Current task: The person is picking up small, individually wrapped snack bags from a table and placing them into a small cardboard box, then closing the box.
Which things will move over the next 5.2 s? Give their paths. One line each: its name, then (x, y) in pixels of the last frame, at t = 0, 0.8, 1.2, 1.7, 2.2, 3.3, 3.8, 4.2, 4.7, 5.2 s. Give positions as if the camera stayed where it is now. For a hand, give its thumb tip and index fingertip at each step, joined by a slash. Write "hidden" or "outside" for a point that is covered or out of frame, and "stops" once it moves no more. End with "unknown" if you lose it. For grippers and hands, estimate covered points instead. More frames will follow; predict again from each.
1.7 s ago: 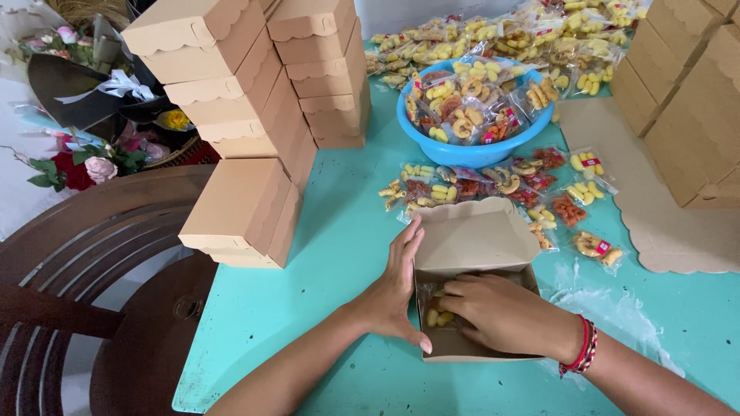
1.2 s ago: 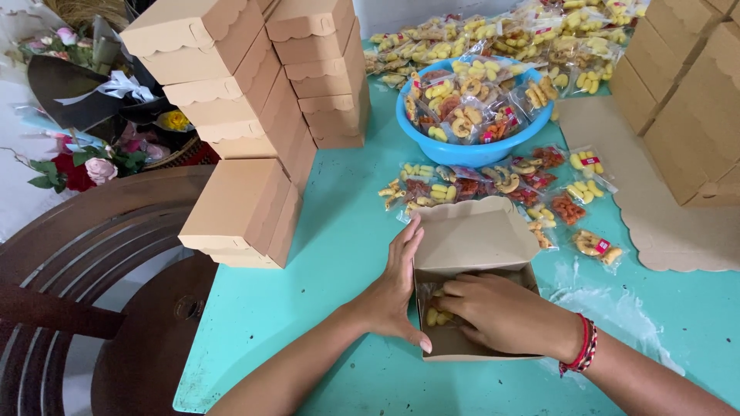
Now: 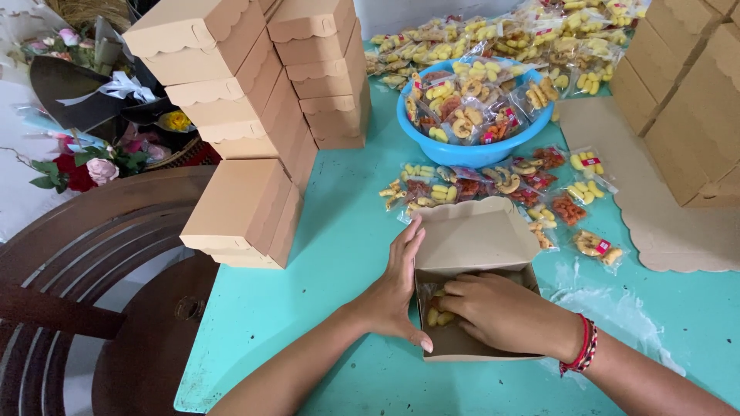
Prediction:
right hand: (455, 323)/(442, 314) (455, 328)/(445, 315) (459, 330)/(442, 314) (462, 326)/(445, 317) (459, 329)/(441, 315) (465, 326)/(436, 312) (457, 325)/(444, 316) (463, 320)/(431, 297) (573, 253)/(559, 199) (586, 261)/(578, 225)

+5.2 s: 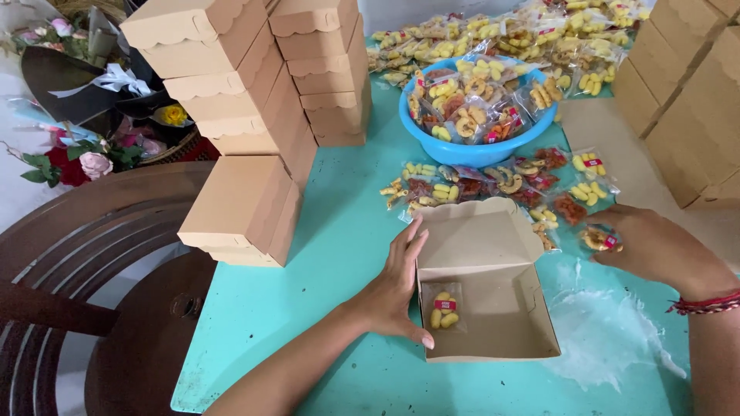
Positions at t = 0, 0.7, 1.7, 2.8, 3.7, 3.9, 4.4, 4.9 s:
ring cracker snack bag with red label: (601, 239) (610, 221) (597, 214) (574, 198) (592, 189) (598, 195) (567, 208) (544, 223)
open cardboard box with scalloped lid: (481, 283) (482, 284) (481, 281) (483, 281) (486, 281) (488, 282) (492, 280) (493, 268)
left hand: (434, 343)/(428, 230) (434, 343)/(428, 230) (433, 341)/(428, 231) (433, 343)/(428, 231) (428, 356)/(424, 231) (426, 383)/(436, 253) (441, 374)/(456, 264) (445, 357)/(457, 252)
right hand: (589, 260)/(581, 224) (597, 243)/(602, 192) (569, 223)/(572, 197) (576, 207)/(578, 189) (575, 214)/(584, 165) (568, 225)/(581, 168) (543, 237)/(554, 187) (520, 267)/(529, 205)

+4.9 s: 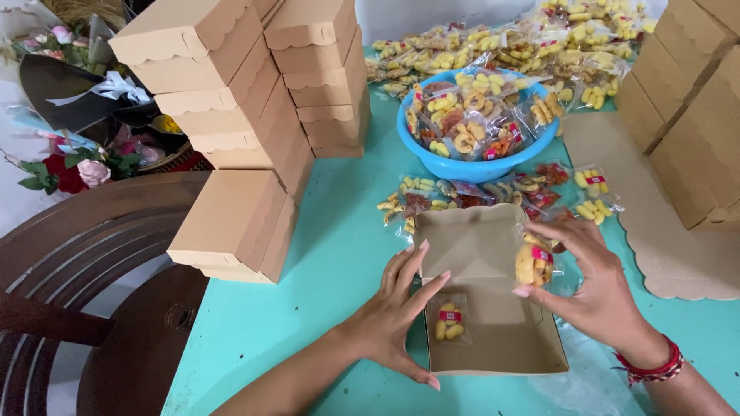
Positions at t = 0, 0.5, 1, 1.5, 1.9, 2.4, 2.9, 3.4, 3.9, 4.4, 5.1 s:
ring cracker snack bag with red label: (534, 262) (501, 289) (489, 301) (485, 311) (483, 319) (485, 320) (486, 318) (478, 321) (477, 320) (477, 321) (478, 314)
left hand: (436, 386)/(449, 276) (438, 377)/(441, 267) (439, 376)/(443, 268) (440, 375)/(445, 268) (440, 376)/(446, 269) (441, 373)/(445, 269) stops
right hand: (515, 292)/(524, 227) (494, 322)/(495, 255) (486, 327)/(478, 270) (479, 340)/(474, 280) (481, 355)/(471, 290) (486, 347)/(467, 296) (491, 344)/(503, 325) (492, 334)/(480, 309) (489, 333)/(478, 306) (487, 342)/(481, 334) (491, 334)/(474, 316)

